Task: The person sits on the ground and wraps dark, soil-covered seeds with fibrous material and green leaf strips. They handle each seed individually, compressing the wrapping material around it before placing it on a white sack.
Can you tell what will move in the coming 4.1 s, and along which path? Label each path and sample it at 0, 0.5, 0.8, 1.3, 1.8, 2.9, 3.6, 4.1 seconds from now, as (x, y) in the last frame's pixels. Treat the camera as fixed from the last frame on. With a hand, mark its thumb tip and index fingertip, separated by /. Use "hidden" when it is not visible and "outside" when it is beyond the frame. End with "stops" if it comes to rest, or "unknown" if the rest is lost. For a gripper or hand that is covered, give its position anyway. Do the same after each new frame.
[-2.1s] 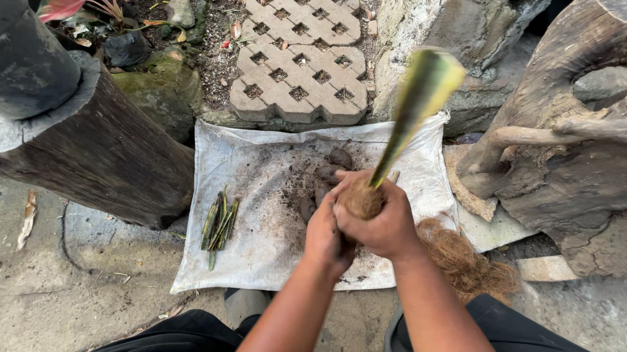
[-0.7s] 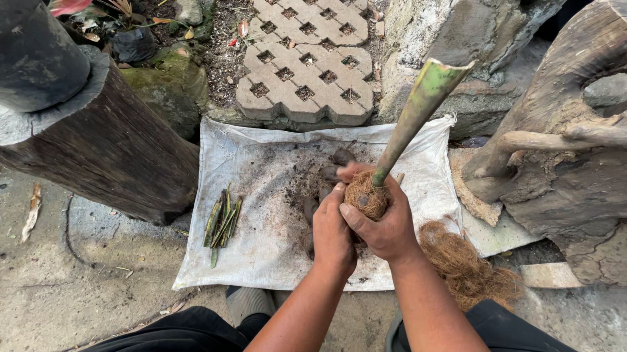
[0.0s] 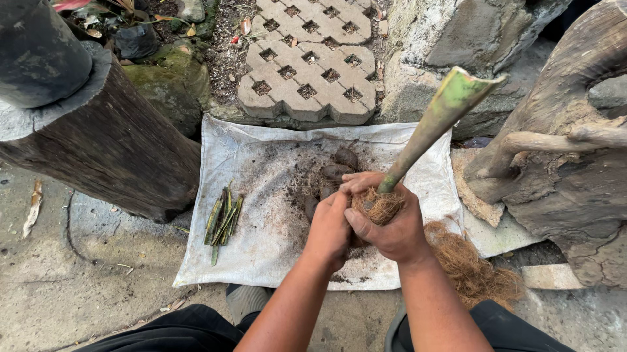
leaf cutting with fiber-wrapped root ball: (379, 200) (373, 202) (378, 199) (360, 202) (331, 191) (369, 210) (363, 202) (362, 203)
left hand: (345, 190)/(367, 192) (339, 190)/(360, 187) (330, 185)/(351, 186) (366, 205)/(360, 188) (345, 189)/(320, 182) (332, 190)/(356, 192) (328, 193)/(344, 186) (336, 187)/(357, 187)
right hand: (349, 217)/(355, 192) (344, 216)/(352, 194) (352, 204)/(357, 194) (380, 203)/(356, 182) (354, 192)/(356, 171) (340, 215)/(348, 202) (339, 197)/(347, 186) (332, 202)/(342, 190)

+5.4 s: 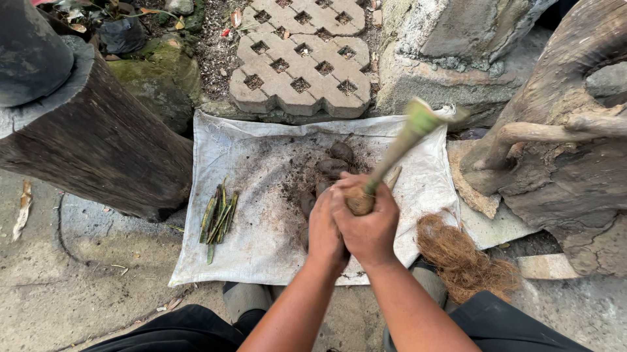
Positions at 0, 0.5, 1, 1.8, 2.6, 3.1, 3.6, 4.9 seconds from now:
leaf cutting with fiber-wrapped root ball: (361, 197) (359, 196) (347, 201) (362, 202) (357, 203) (353, 202) (351, 203) (339, 207)
left hand: (332, 187)/(352, 185) (334, 189)/(348, 194) (328, 188)/(347, 193) (329, 189)/(347, 186) (326, 194)/(341, 189) (334, 191)/(346, 190) (335, 194)/(352, 195) (337, 196)/(346, 198)
right hand: (335, 193)/(343, 182) (334, 196)/(343, 187) (325, 212)/(329, 197) (332, 200)/(341, 190) (332, 202)/(343, 188) (329, 206)/(336, 191) (331, 215)/(336, 198) (320, 222)/(324, 199)

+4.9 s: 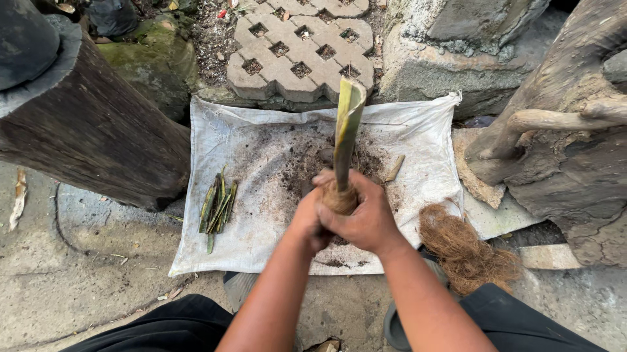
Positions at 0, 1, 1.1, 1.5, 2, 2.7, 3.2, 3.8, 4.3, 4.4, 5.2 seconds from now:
leaf cutting with fiber-wrapped root ball: (340, 197) (345, 201) (342, 202) (331, 200) (334, 128) (321, 123) stops
dark soil-covered lump: (343, 140) (343, 140) (343, 140) (343, 140) (343, 128) (343, 119) (354, 128) (375, 152) (345, 178) (340, 177) (353, 172)
left hand: (339, 186)/(348, 187) (334, 195)/(351, 197) (331, 190)/(349, 199) (297, 193)/(316, 190) (294, 170)/(304, 167) (296, 182)/(296, 182) (305, 175)/(307, 174) (389, 183)/(363, 140) (340, 199)/(325, 160) (331, 202)/(321, 162) (353, 184)/(340, 159)
right hand: (320, 213)/(324, 189) (327, 219)/(326, 196) (323, 213)/(324, 198) (315, 205)/(323, 195) (326, 128)/(338, 118) (337, 128)/(348, 120) (353, 129)/(361, 127) (377, 163)/(370, 144) (353, 170)/(334, 162) (350, 173)/(330, 167) (360, 200)/(339, 154)

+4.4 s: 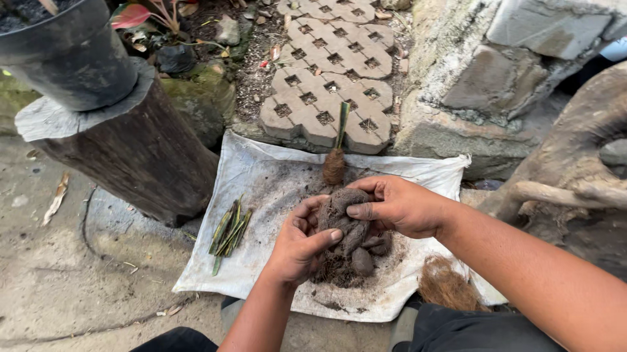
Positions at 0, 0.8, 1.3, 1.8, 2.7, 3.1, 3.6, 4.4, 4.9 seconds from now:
dark soil-covered lump: (346, 212) (357, 210) (364, 207) (369, 206) (369, 205) (368, 205) (358, 218) (330, 258) (330, 228)
left hand: (336, 235)/(331, 199) (357, 222)/(348, 199) (351, 228)/(353, 196) (353, 225)/(346, 204) (352, 224)/(343, 217) (351, 222)/(349, 210) (350, 223)/(349, 209) (336, 250)/(344, 242) (289, 214)/(335, 199)
right hand: (354, 212)/(338, 205) (361, 237)/(347, 195) (368, 223)/(355, 200) (364, 222)/(359, 195) (367, 214)/(361, 207) (364, 218)/(358, 211) (366, 217)/(358, 212) (397, 201)/(386, 196) (404, 199)/(396, 188)

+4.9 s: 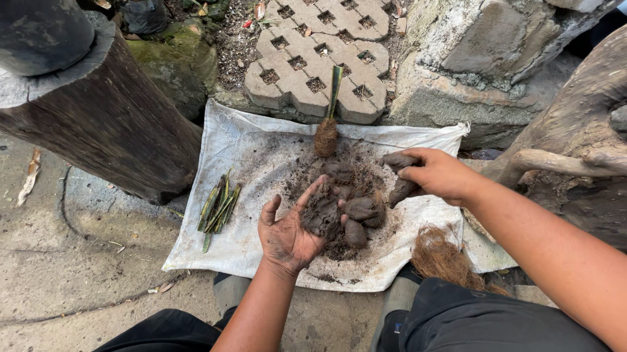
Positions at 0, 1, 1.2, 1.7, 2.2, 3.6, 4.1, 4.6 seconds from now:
dark soil-covered lump: (320, 213) (346, 234) (363, 250) (381, 336) (339, 290) (334, 262) (344, 268) (344, 265)
left hand: (274, 196)/(326, 177) (327, 188)/(338, 205) (338, 212)/(368, 212) (358, 286)/(405, 280) (328, 258)/(359, 256) (320, 234)/(342, 241) (325, 242)/(349, 246) (325, 235)/(355, 236)
right hand: (401, 174)/(392, 162) (378, 205)/(365, 205) (396, 225)/(364, 230) (400, 319)/(356, 302) (347, 270)/(339, 262) (329, 273)/(328, 259) (331, 270)/(330, 261) (366, 243)/(350, 235)

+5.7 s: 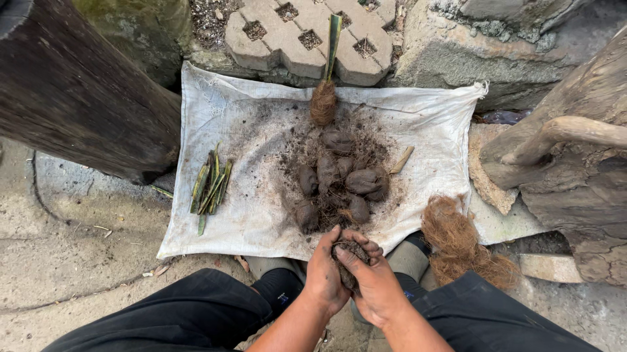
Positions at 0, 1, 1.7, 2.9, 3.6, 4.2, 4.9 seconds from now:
dark soil-covered lump: (350, 260) (349, 257) (351, 253) (335, 246) (350, 249) (341, 247) (337, 244)
left hand: (334, 226)/(357, 237) (336, 225)/(365, 226) (339, 225)/(369, 232) (314, 217)/(340, 214) (331, 219)/(360, 224) (319, 216)/(343, 227) (320, 217)/(349, 220)
right hand: (347, 251)/(344, 239) (361, 244)/(347, 240) (357, 239)/(344, 239) (340, 252)/(327, 247) (344, 254)/(333, 243) (358, 261)/(337, 240) (360, 247)/(336, 236)

